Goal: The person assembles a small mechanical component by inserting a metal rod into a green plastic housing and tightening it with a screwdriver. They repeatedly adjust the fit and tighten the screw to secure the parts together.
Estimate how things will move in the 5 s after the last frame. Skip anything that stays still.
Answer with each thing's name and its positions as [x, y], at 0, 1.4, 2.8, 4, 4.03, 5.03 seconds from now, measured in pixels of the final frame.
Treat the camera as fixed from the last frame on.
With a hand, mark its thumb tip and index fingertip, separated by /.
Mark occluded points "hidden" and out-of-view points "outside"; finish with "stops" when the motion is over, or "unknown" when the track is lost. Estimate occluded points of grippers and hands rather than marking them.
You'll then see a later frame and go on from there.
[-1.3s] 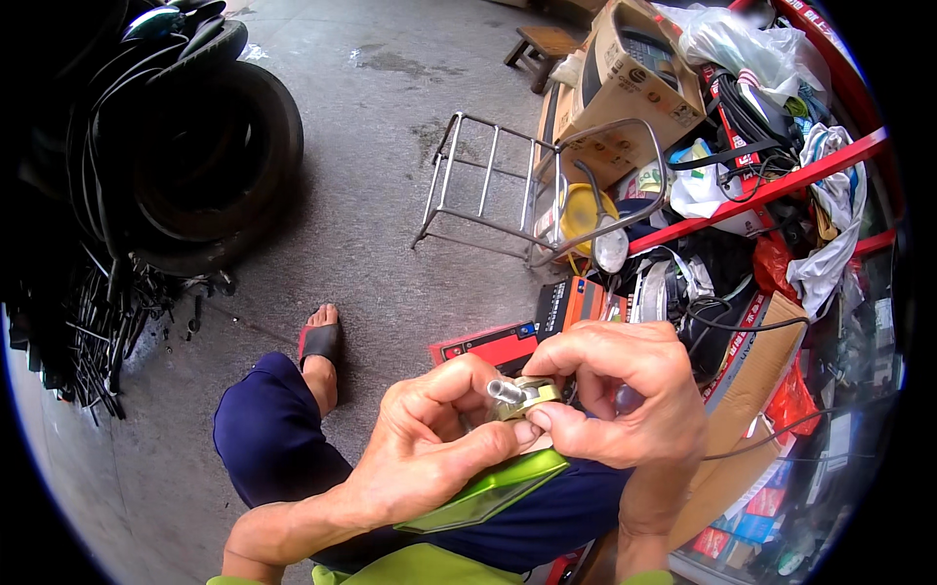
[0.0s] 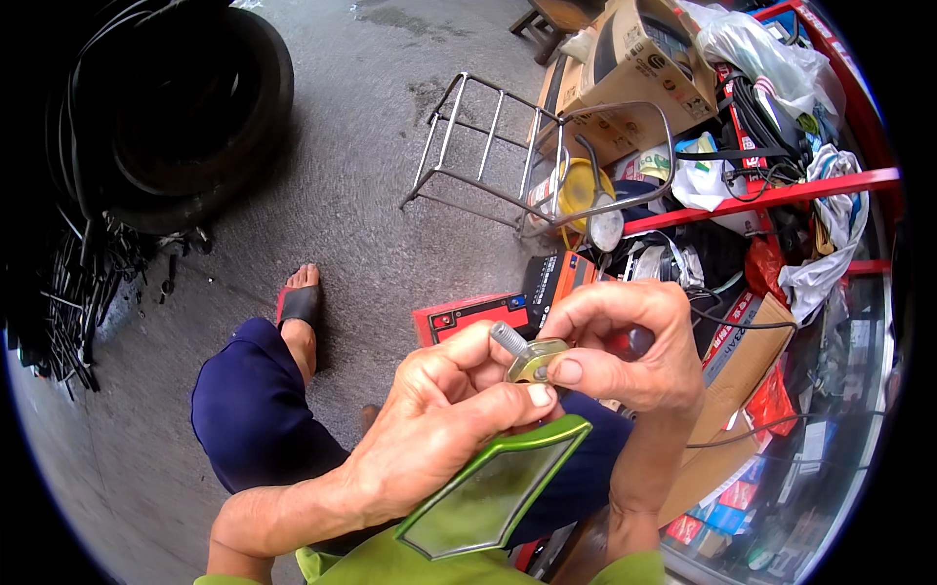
green rearview mirror with metal stem: [495, 475] [380, 436] [482, 467] [514, 446] [515, 446] [528, 432]
red-handled screwdriver: [632, 342] [581, 371] [616, 364] [611, 397] [612, 397] [609, 412]
small metal screw: [542, 373] hidden [522, 344] hidden hidden hidden
left hand: [540, 395]/[550, 344] [338, 330]/[435, 298] [511, 375]/[514, 341] [526, 405]/[523, 348] [528, 404]/[523, 349] [528, 398]/[521, 336]
right hand: [562, 378]/[552, 340] [448, 407]/[466, 357] [537, 358]/[538, 340] [536, 377]/[539, 355] [537, 377]/[540, 355] [541, 374]/[560, 362]

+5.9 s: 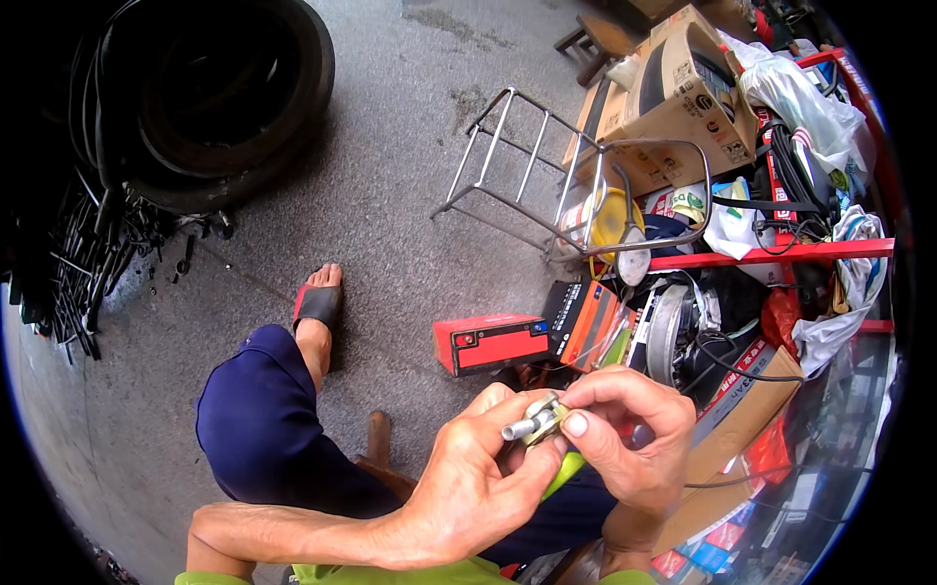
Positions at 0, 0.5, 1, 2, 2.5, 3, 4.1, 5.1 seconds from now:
green rearview mirror with metal stem: [565, 468] [527, 469] [519, 462] [571, 471] [559, 484] [559, 485] [540, 474] [531, 472]
red-handled screwdriver: [634, 434] hidden hidden [640, 447] [640, 458] [639, 462] hidden hidden
left hand: [562, 444]/[567, 407] [551, 415]/[560, 391] [523, 410]/[535, 403] [556, 442]/[569, 398] [568, 449]/[581, 417] [563, 456]/[576, 424] [571, 428]/[590, 418] [544, 410]/[554, 417]
right hand: [566, 418]/[574, 402] [549, 398]/[555, 382] [538, 433]/[545, 403] [573, 421]/[585, 400] [570, 436]/[581, 411] [568, 436]/[581, 412] [556, 420]/[563, 390] [553, 399]/[559, 385]

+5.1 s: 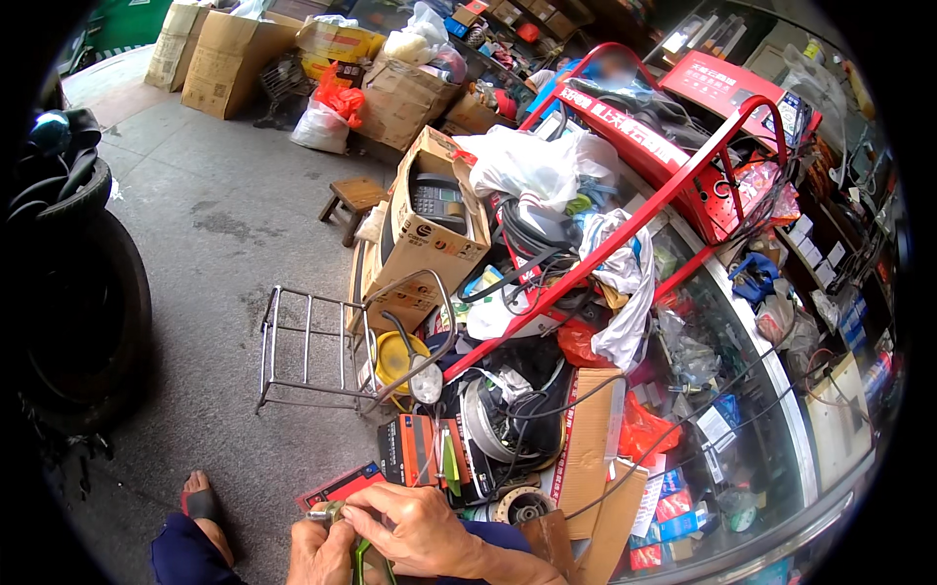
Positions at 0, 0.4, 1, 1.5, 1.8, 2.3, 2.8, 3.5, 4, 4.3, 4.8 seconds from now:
green rearview mirror with metal stem: [369, 563] [369, 566] outside [388, 553] [389, 554] [389, 550] [383, 577] [383, 579] stops
red-handled screwdriver: hidden hidden hidden [410, 525] [414, 527] [413, 517] [413, 507] [407, 513] [403, 517] [400, 519] [406, 510]
left hand: [350, 521]/[365, 524] [353, 522]/[369, 518] [364, 528]/[367, 528] [369, 526]/[370, 520] [368, 530]/[370, 521] [372, 535]/[372, 522] [315, 489]/[372, 534] [326, 490]/[381, 525] [325, 488]/[378, 536] stops
right hand: [348, 512]/[350, 502] [355, 511]/[357, 503] [363, 515]/[368, 512] [368, 510]/[374, 507] [373, 516]/[373, 508] [363, 508]/[369, 513] [360, 497]/[373, 498] [367, 506]/[376, 505] [361, 502]/[377, 506] stops

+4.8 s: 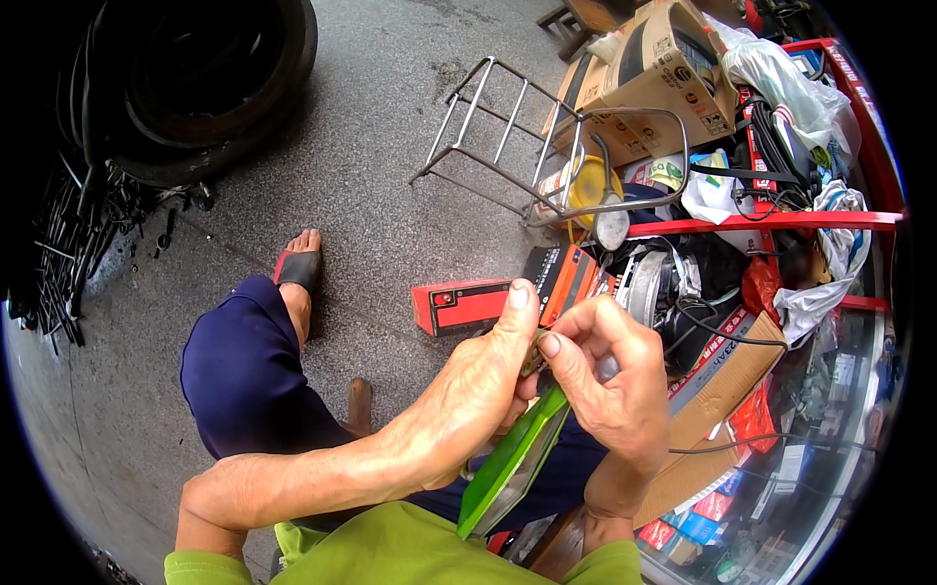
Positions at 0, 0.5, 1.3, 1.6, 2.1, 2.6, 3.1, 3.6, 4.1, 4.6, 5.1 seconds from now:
green rearview mirror with metal stem: [515, 456] [515, 461] [524, 450] [503, 474] [497, 481] [532, 462] [531, 471] [535, 466] [534, 461] [530, 453] [526, 451]
red-handled screwdriver: [606, 369] hidden hidden hidden hidden [664, 392] [648, 387] [639, 374] [622, 392] [624, 397] hidden
small metal screw: hidden hidden hidden hidden hidden [587, 374] [552, 383] hidden hidden hidden [549, 363]
left hand: [510, 290]/[545, 369] [517, 296]/[541, 372] [532, 314]/[551, 355] [534, 315]/[548, 347] [532, 304]/[554, 346] [546, 333]/[559, 366] [538, 339]/[567, 381] [537, 332]/[576, 362] [538, 335]/[562, 364] [537, 333]/[559, 362] [546, 324]/[567, 363]
right hand: [553, 334]/[559, 349] [551, 342]/[558, 354] [560, 335]/[571, 343] [516, 424]/[526, 406] [510, 414]/[521, 407] [600, 381]/[606, 370] [568, 392]/[567, 378] [562, 383]/[568, 370] [556, 369]/[561, 369] [558, 380]/[565, 369] [558, 374]/[565, 363]

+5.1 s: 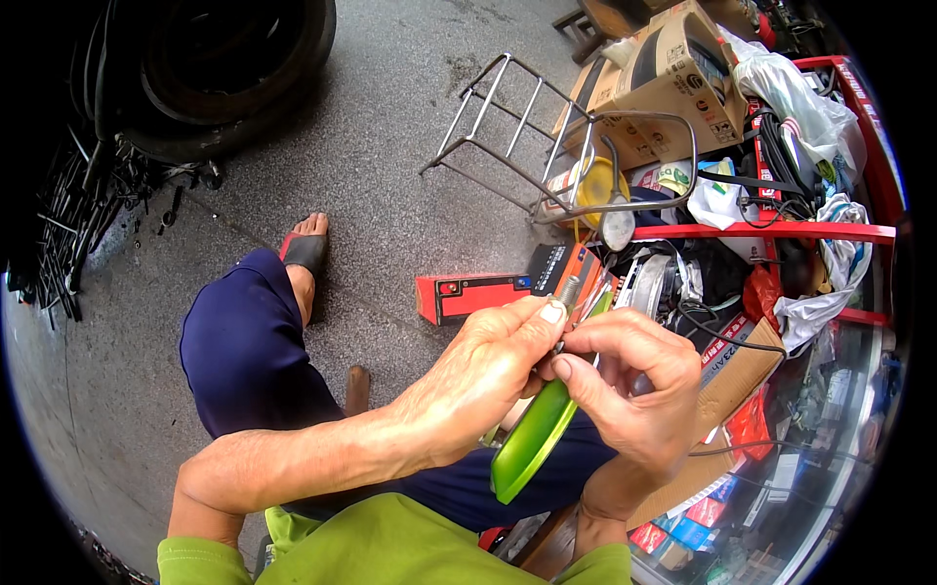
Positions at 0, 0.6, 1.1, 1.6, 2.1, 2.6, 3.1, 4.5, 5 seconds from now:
green rearview mirror with metal stem: [533, 436] [535, 447] [540, 440] [545, 441] [541, 444] [527, 442] [536, 443] [542, 420] [552, 431]
red-handled screwdriver: hidden hidden [762, 405] [721, 443] [714, 445] [725, 420] [719, 369] [728, 397] [736, 382]
small metal screw: [559, 347] [553, 346] [546, 345] [555, 348] [553, 351] [554, 358] [555, 365] [536, 320] [547, 320]
left hand: [558, 308]/[575, 348] [556, 319]/[574, 358] [548, 295]/[558, 349] [555, 300]/[572, 350] [553, 304]/[574, 346] [562, 334]/[574, 345] [561, 332]/[578, 345] [530, 285]/[564, 302] [540, 270]/[584, 293]

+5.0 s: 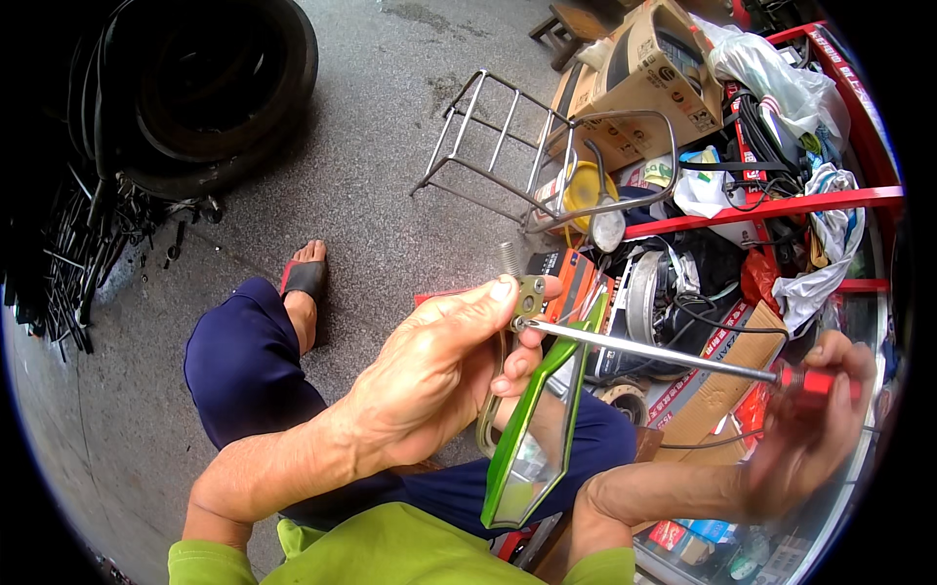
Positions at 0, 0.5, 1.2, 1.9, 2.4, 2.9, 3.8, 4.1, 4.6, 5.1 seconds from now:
green rearview mirror with metal stem: [533, 427] [517, 416] [518, 413] [510, 418] [510, 420] [490, 437] [515, 424] [513, 430] [511, 422] [512, 422]
red-handled screwdriver: [725, 367] [714, 389] [692, 406] [680, 416] [674, 423] [642, 464] [688, 408] stops
small metal screw: [520, 322] [514, 330] [509, 328] [493, 337] [490, 346] [494, 346] [500, 345] [502, 351] [497, 342] [501, 343]
left hand: [504, 275]/[557, 293] [509, 290]/[543, 300] [483, 267]/[542, 308] [470, 253]/[528, 322] [478, 264]/[517, 339] [529, 325]/[527, 350] [503, 305]/[536, 320] [514, 314]/[532, 328] [507, 301]/[534, 316] [508, 303]/[534, 320]
right hand: [845, 383]/[846, 343] [820, 419]/[837, 382] [791, 450]/[830, 400] [785, 453]/[820, 396] [755, 463]/[820, 396] [675, 528]/[784, 477] [770, 449]/[821, 370] [792, 421]/[821, 376] [775, 449]/[832, 378] [780, 434]/[833, 370]

